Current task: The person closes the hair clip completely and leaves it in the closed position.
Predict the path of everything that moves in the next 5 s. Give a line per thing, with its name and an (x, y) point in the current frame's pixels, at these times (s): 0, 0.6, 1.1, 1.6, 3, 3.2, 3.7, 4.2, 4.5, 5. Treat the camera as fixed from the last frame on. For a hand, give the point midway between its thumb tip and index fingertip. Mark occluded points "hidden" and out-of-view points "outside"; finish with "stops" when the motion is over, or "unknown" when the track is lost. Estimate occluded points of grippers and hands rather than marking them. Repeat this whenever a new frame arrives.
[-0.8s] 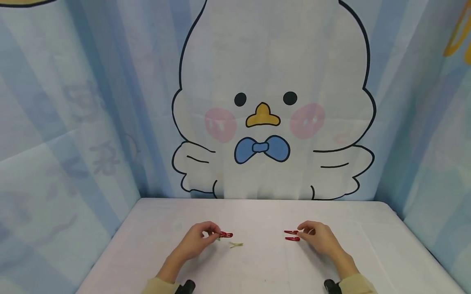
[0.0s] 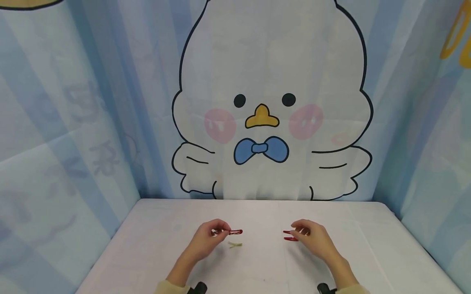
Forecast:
red snap hair clip: (235, 232) (244, 232) (249, 232) (254, 235) (257, 239) stops
left hand: (231, 230) (239, 228) (243, 229) (248, 231) (254, 238) (254, 238) (254, 236) stops
right hand: (292, 228) (288, 225) (281, 228) (273, 231) (263, 238) stops

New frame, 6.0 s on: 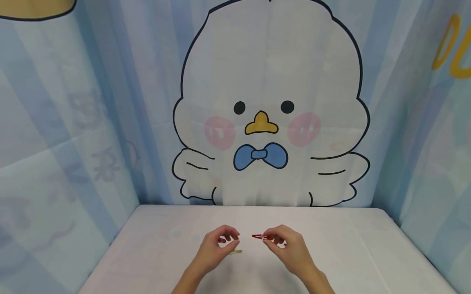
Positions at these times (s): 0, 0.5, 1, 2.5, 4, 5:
red snap hair clip: (261, 237) (266, 238) (271, 239) (288, 242) (293, 253) (292, 255)
left hand: (240, 236) (232, 237) (231, 243) stops
right hand: (265, 237) (270, 238) (274, 239) (292, 242) (297, 251) (296, 251)

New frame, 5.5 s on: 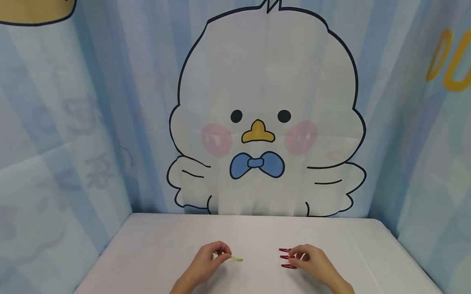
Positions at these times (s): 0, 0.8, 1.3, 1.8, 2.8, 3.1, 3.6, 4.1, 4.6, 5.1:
yellow snap hair clip: (236, 259) (247, 258) (253, 259) (256, 260) (255, 258) (254, 256) (255, 255) (256, 254) (258, 254) (268, 253)
left hand: (233, 253) (242, 252) (248, 253) (250, 254) (250, 255) (250, 254) (250, 251) (251, 251) (238, 251) (219, 247)
right hand: (289, 256) (276, 255) (267, 256) (262, 259) (260, 256) (260, 256) (259, 255) (262, 253) (263, 254) (272, 254)

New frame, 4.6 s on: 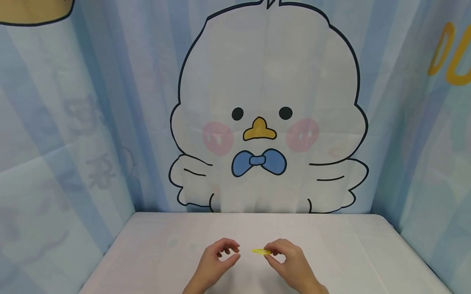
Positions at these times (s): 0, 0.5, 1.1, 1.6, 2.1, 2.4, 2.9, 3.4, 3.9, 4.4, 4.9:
yellow snap hair clip: (261, 252) (271, 251) (279, 252) (287, 257) (291, 266) (294, 267) stops
green snap hair clip: (209, 253) (209, 253) (209, 253) (209, 253) (209, 253) (209, 253) (209, 253) (212, 252) (223, 255) (236, 259) (245, 260)
left hand: (241, 248) (222, 245) (209, 243) (208, 245) (207, 250) (207, 251) (206, 251) (209, 250) (222, 250) (230, 255) (238, 255)
right hand: (266, 251) (274, 251) (284, 253) (290, 258) (295, 264) (297, 266) (298, 267) (299, 265) (300, 261) (293, 260) (281, 255)

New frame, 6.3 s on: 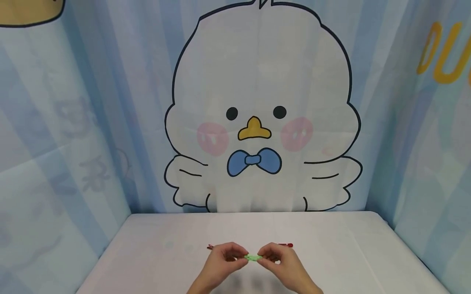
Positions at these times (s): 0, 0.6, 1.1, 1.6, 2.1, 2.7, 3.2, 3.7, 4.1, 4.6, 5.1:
green snap hair clip: (253, 257) (254, 259) (253, 257) (253, 254) (255, 255) (257, 250) (264, 249) (272, 251) (278, 253) (287, 258) (289, 265)
left hand: (249, 254) (250, 255) (250, 255) (250, 253) (249, 252) (240, 246) (225, 238) (217, 237) (213, 238) (212, 240) (211, 242)
right hand: (258, 255) (259, 255) (259, 255) (258, 253) (257, 253) (260, 250) (268, 249) (275, 251) (280, 254) (290, 259) (292, 266)

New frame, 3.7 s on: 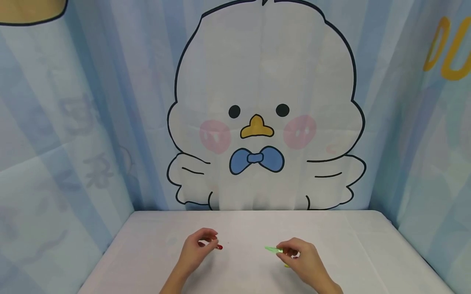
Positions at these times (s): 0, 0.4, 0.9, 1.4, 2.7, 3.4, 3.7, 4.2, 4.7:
green snap hair clip: (274, 250) (280, 252) (289, 257) (291, 264) (293, 273) stops
red snap hair clip: (218, 246) (218, 246) (218, 246) (218, 246) (216, 247) (216, 241) (218, 241) (226, 241) (236, 245)
left hand: (219, 235) (215, 236) (214, 238) (213, 240) (212, 244) (213, 242) (215, 240) (223, 239) (233, 242)
right hand: (277, 249) (282, 252) (292, 257) (294, 264) (298, 268) (297, 258) (294, 253) (288, 249) (281, 246)

